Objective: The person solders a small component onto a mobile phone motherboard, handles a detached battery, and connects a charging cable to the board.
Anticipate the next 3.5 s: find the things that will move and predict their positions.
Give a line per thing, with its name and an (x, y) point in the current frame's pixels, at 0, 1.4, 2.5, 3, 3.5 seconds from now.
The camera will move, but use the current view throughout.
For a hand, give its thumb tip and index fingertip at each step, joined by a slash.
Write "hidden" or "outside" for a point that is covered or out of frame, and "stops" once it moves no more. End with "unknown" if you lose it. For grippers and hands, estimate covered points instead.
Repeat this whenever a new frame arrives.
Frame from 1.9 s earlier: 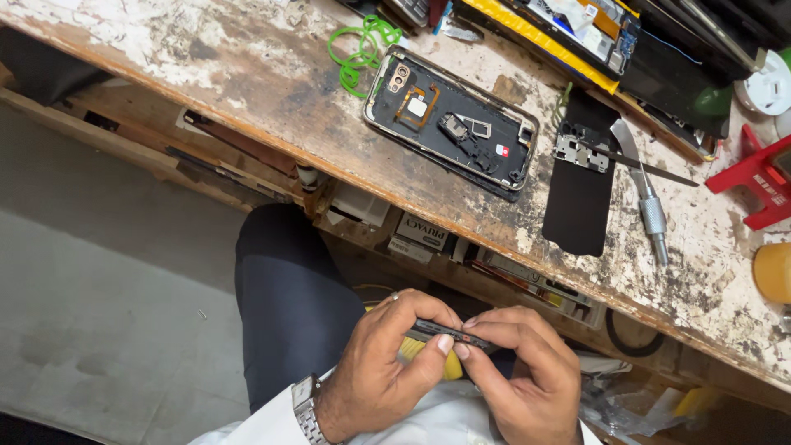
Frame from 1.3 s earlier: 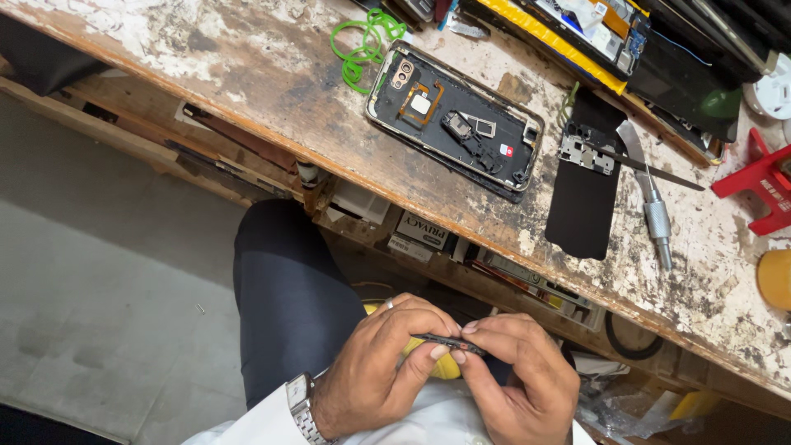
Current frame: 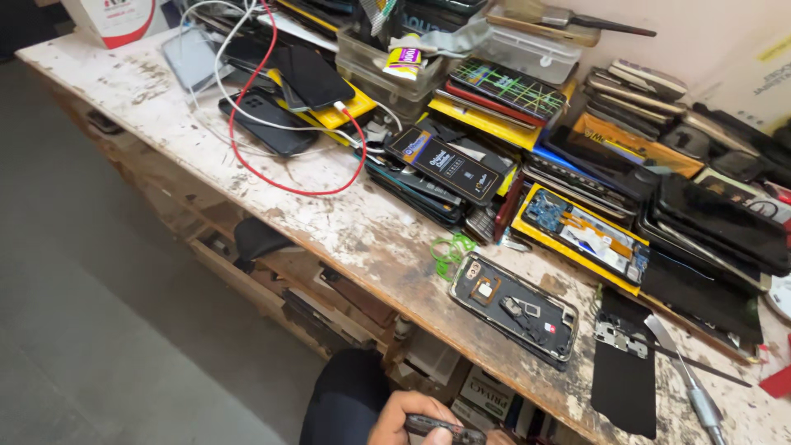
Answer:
opened phone with white and green battery: (442, 429) (421, 400) (429, 398) stops
left hand: (450, 419)/(436, 411) (365, 377)/(369, 374) (369, 380)/(370, 375) stops
right hand: (458, 440)/(457, 417) outside/(447, 414) (453, 440)/(452, 410) (460, 437)/(458, 404) (462, 433)/(459, 404)

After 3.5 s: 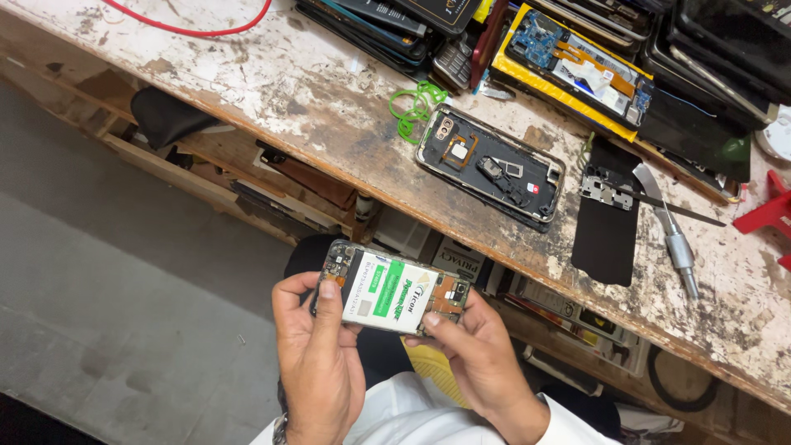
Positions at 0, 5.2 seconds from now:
right hand: (431, 318)/(427, 290) (163, 97)/(171, 29)

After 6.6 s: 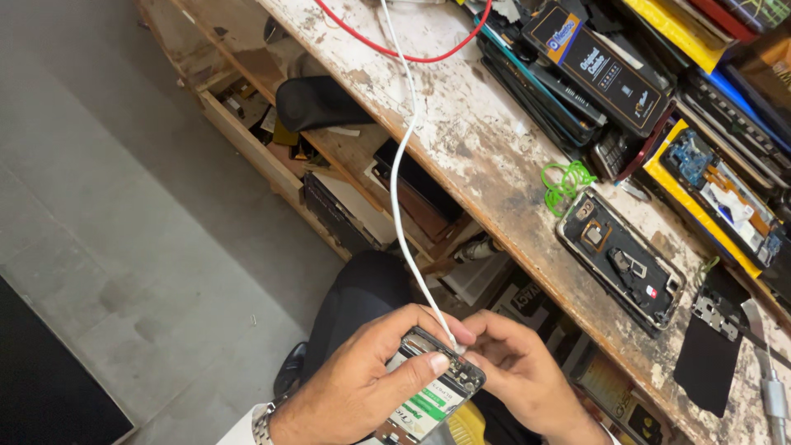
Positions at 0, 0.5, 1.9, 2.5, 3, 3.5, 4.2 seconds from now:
opened phone with white and green battery: (428, 397) (408, 386) (423, 380) (407, 375) (402, 369) (400, 367) (397, 389)
white charging cable: (399, 155) (390, 165) (528, 179) (518, 169) (578, 158) (494, 172) (491, 173)
left hand: (439, 360)/(457, 343) (418, 359)/(420, 350) (416, 385)/(423, 365) (407, 379)/(406, 359) (407, 378)/(404, 353) (408, 371)/(405, 351) (403, 362)/(404, 350)
right hand: (463, 361)/(454, 343) (476, 340)/(466, 331) (500, 355)/(490, 343) (499, 337)/(486, 325) (445, 350)/(452, 340) (429, 351)/(441, 344) (420, 352)/(428, 346)

